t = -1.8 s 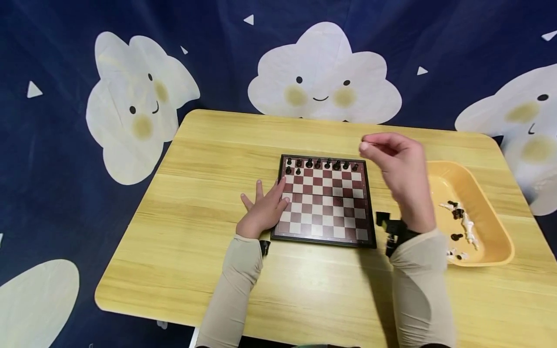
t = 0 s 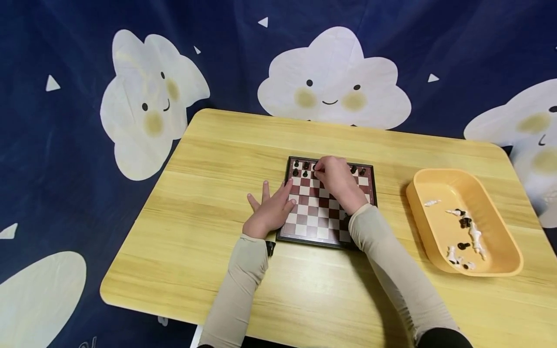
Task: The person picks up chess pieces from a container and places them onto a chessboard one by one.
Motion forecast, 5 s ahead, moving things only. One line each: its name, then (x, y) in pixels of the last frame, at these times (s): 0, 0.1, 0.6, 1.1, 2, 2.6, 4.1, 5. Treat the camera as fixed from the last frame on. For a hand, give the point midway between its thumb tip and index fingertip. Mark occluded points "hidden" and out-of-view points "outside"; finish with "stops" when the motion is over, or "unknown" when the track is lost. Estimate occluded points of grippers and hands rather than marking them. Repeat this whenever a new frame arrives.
yellow plastic tub: (465, 221) (465, 221) (465, 221) (465, 221) (465, 221) (449, 209) (433, 206) (436, 207)
right hand: (315, 172) (314, 172) (317, 174) (368, 194) (535, 242) (485, 227) (469, 225) (495, 208)

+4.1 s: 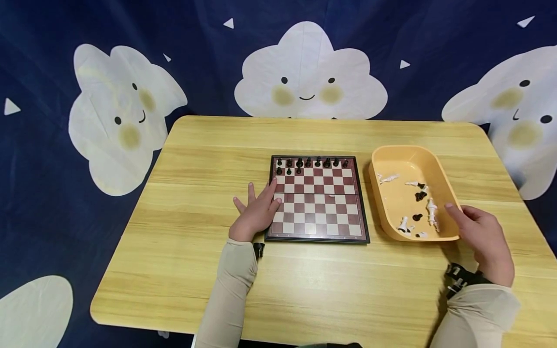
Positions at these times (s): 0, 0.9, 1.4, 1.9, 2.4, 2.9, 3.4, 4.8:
black pawn: (417, 217) (417, 217) (417, 217) (411, 215) (388, 182) (330, 181) (316, 173) (317, 172)
right hand: (452, 207) (473, 188) unknown

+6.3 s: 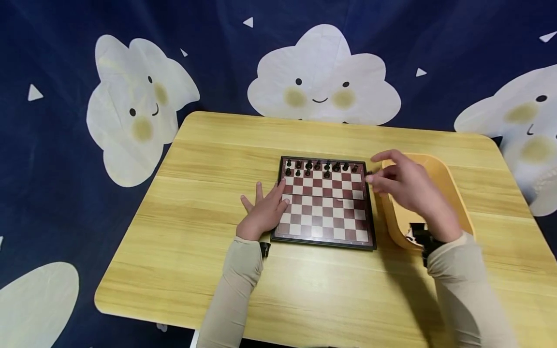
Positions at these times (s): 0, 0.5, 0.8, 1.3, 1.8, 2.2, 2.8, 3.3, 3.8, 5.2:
black pawn: (370, 174) (321, 168) (317, 173) stops
black pawn: hidden hidden hidden hidden hidden hidden (417, 180) (414, 179) (377, 163) (337, 175)
right hand: (367, 171) (321, 167) (319, 172) (315, 172) (331, 178) (405, 177) (426, 183) (414, 180) (378, 162) (340, 173)

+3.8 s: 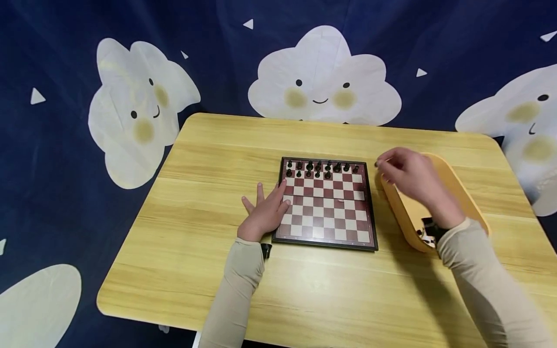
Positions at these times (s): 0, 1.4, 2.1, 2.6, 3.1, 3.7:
black pawn: (378, 163) (338, 175) stops
black pawn: (416, 184) (416, 184) (416, 184) (429, 184) (392, 181) (354, 178)
right hand: (379, 162) (341, 173) (347, 184) (432, 187) (414, 173) (356, 177)

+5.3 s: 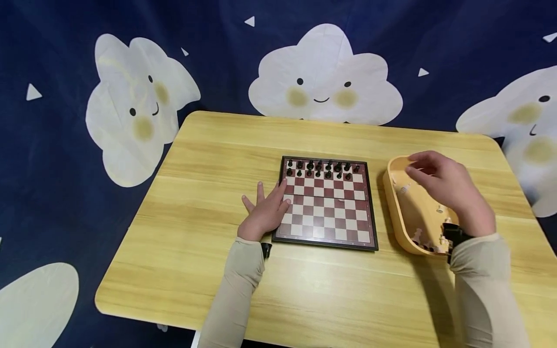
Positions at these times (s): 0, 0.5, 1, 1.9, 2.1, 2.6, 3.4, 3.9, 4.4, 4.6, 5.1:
black pawn: hidden hidden (402, 204) (418, 172) (387, 169) (361, 178) stops
white pawn: (440, 209) (440, 209) (440, 209) (440, 209) (440, 209) hidden hidden hidden hidden (433, 163) (361, 182)
right hand: (405, 166) (405, 209) (398, 214) (419, 169) (388, 168) (362, 177) (378, 165) unknown

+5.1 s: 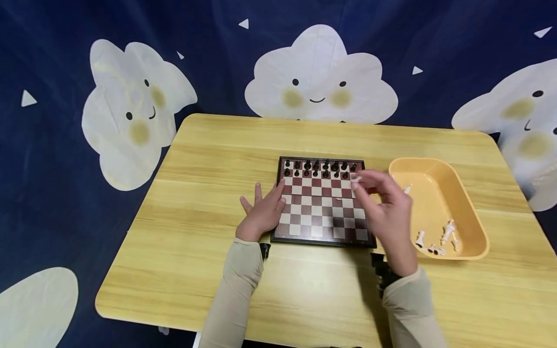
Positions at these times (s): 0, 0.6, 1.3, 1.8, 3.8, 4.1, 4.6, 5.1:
white pawn: (357, 180) (297, 204) (285, 216) stops
white chess piece: (395, 183) (395, 183) (395, 183) (395, 183) (396, 182) (400, 186) (411, 184) (431, 169)
right hand: (355, 180) (293, 203) (285, 218) (283, 219) (397, 192) (398, 193) (408, 189) (427, 163)

